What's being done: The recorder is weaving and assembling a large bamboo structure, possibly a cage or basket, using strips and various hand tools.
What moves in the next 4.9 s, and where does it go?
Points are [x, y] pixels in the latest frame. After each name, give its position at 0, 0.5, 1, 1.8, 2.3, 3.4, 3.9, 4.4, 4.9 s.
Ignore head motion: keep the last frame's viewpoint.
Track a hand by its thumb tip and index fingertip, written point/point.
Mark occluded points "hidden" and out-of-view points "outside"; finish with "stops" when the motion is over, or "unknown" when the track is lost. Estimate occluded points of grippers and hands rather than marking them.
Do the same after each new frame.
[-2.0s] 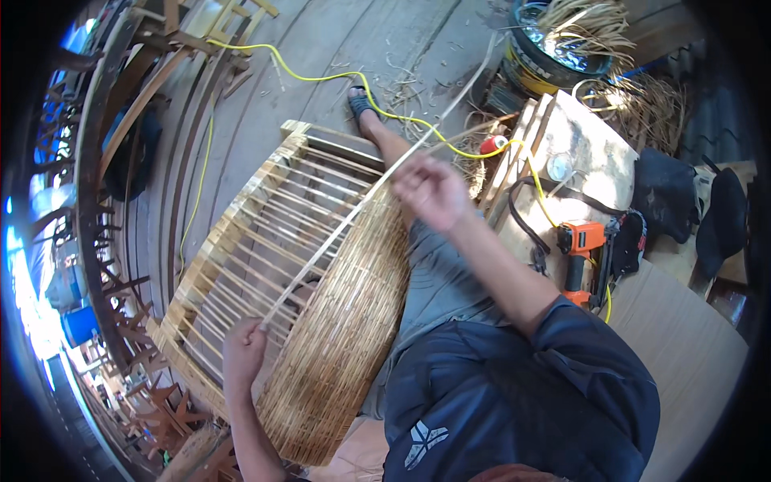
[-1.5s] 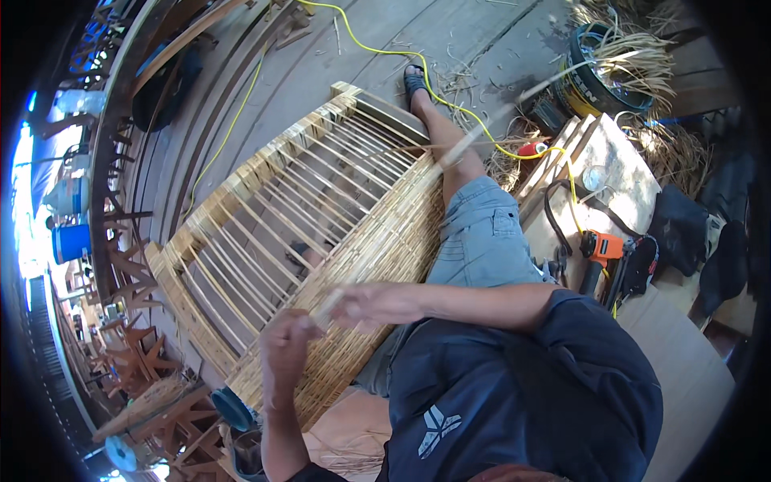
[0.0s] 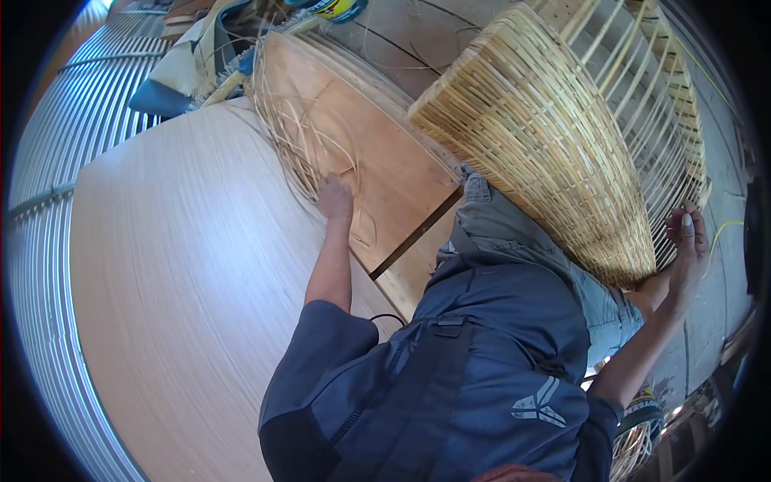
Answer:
long tan bamboo strip: hidden hidden hidden [602, 425] [598, 441] [648, 356] [673, 273] [681, 251] [692, 251]
left hand: [345, 185]/[335, 183] [328, 184]/[324, 185] [319, 69]/[308, 67] unknown
right hand: [688, 220]/[686, 205] [663, 316]/[663, 308] [633, 412]/[634, 411] [599, 421]/[604, 418] [593, 439]/[594, 437] [623, 320]/[625, 309] [651, 355]/[653, 350] [655, 336]/[661, 331] [665, 367]/[668, 363]

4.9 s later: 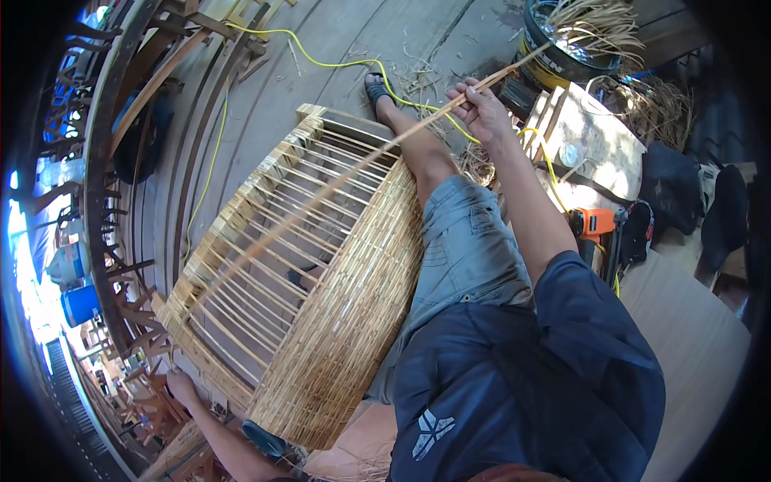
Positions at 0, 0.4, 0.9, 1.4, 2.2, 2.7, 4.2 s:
long tan bamboo strip: [331, 187] [306, 193] [332, 212] [382, 275] [354, 310] [336, 330] [264, 223]
left hand: [174, 366]/[175, 368] [182, 359]/[183, 364] [309, 228]/[302, 220] [389, 269]/[388, 282] [395, 285]/[396, 279] [413, 282]/[412, 276] [270, 223]/[274, 213]
right hand: [471, 88]/[468, 82] [473, 71]/[461, 69] [407, 171]/[402, 176] [463, 218]/[457, 214] [560, 280]/[561, 276] [541, 265]/[542, 260] [335, 329]/[319, 336]

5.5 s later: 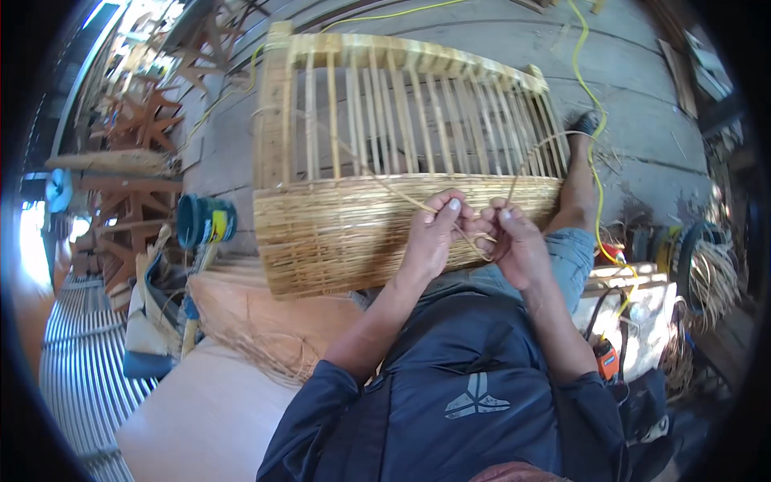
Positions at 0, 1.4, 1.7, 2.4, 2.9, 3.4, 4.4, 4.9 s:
long tan bamboo strip: [422, 206] [326, 118] [296, 109] [291, 126] [251, 112] [263, 140] [290, 199] [293, 265]
left hand: [454, 202]/[461, 197] [248, 97]/[248, 88] [234, 95]/[236, 88] [213, 112]/[221, 106] [68, 120]/[67, 117] unknown
right hand: [509, 210]/[498, 203] [625, 238]/[628, 227] [615, 230]/[616, 225] [610, 217]/[613, 211] [536, 194]/[535, 192] [473, 238]/[466, 226] [502, 216]/[489, 209] [518, 213]/[510, 205]

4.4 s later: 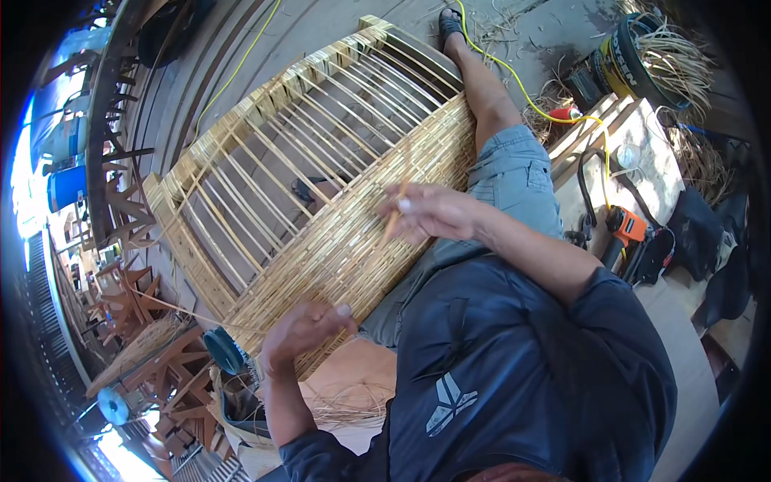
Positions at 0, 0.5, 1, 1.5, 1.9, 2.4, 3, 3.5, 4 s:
long tan bamboo strip: [229, 328] [267, 367] [261, 359] [246, 358] [224, 357] [255, 369] [429, 274] [414, 312] [417, 277]
small knife: hidden hidden hidden hidden hidden hidden [437, 248] [494, 228] [424, 252]
black-handled cutting pliers: hidden hidden [590, 277] [606, 296] [600, 277] stops
left hand: [346, 308]/[347, 328] [415, 253]/[407, 240] [424, 263]/[430, 247] [433, 250]/[439, 239] [437, 253]/[443, 244] [436, 248]/[437, 246] [429, 283]/[428, 274] [407, 314]/[407, 306] [413, 282]/[417, 279]
right hand: [404, 195]/[392, 194] [420, 177]/[409, 174] [594, 187]/[594, 184] [569, 247]/[567, 247] [561, 243]/[563, 238] [503, 226]/[499, 215] [448, 259]/[444, 247] [480, 203]/[478, 204] [428, 266]/[422, 252]

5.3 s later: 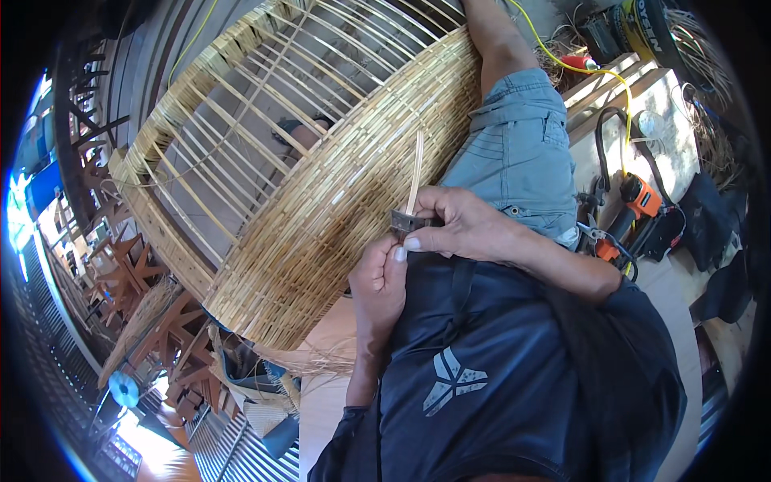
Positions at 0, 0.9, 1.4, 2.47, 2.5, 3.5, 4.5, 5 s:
long tan bamboo strip: [402, 241] [388, 248] [414, 239] [400, 226] [403, 228] [388, 267] [400, 268] [397, 302]
small knife: [410, 223] [440, 212] [437, 186] [404, 217] [405, 216] [455, 192] [398, 245] [462, 206]
left hand: [396, 250]/[398, 241] [381, 248]/[395, 251] [406, 243]/[420, 249] [400, 234]/[398, 224] [401, 237]/[398, 227] [387, 277]/[391, 270] [397, 279]/[400, 270] [390, 312]/[392, 305]
right hand: [412, 246]/[408, 232] [446, 233]/[429, 199] [432, 198]/[421, 180] [408, 236]/[398, 214] [410, 232]/[401, 213] [436, 182]/[419, 156] [409, 259]/[400, 246] [440, 180]/[444, 176]

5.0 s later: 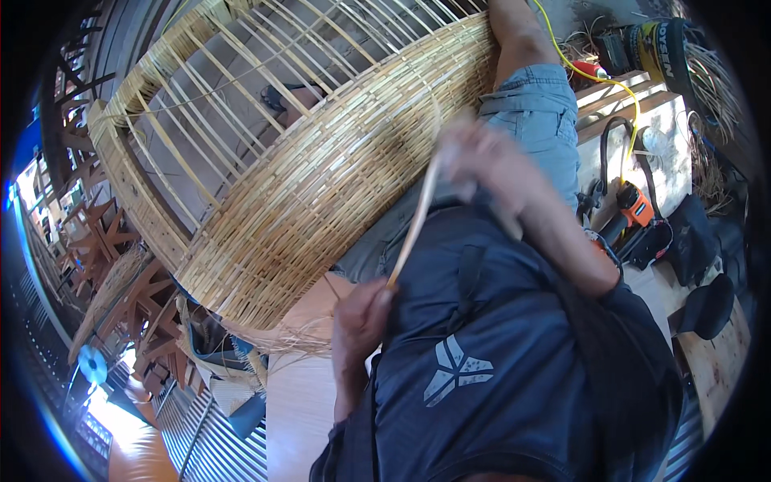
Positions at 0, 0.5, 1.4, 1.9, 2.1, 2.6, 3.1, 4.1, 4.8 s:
long tan bamboo strip: [392, 283] [397, 229] [383, 298] [404, 236] [391, 279] [140, 335] [117, 363] [128, 330] [130, 303]
small knife: [479, 187] [412, 194] [417, 196] [414, 199] [505, 174] hidden hidden hidden hidden
left hand: [384, 293]/[386, 286] [391, 236]/[397, 232] [380, 301]/[381, 295] [405, 237]/[402, 224] [386, 272]/[386, 262] [176, 328]/[175, 328] [167, 272]/[169, 272] [179, 255]/[172, 272] [199, 215]/[198, 215]
right hand: [461, 156]/[463, 153] [415, 225]/[405, 209] [424, 210]/[419, 203] [418, 212]/[416, 204] [476, 147]/[471, 131] [611, 159]/[612, 151] [210, 204]/[219, 200] [222, 197]/[234, 194] [228, 186]/[241, 186]

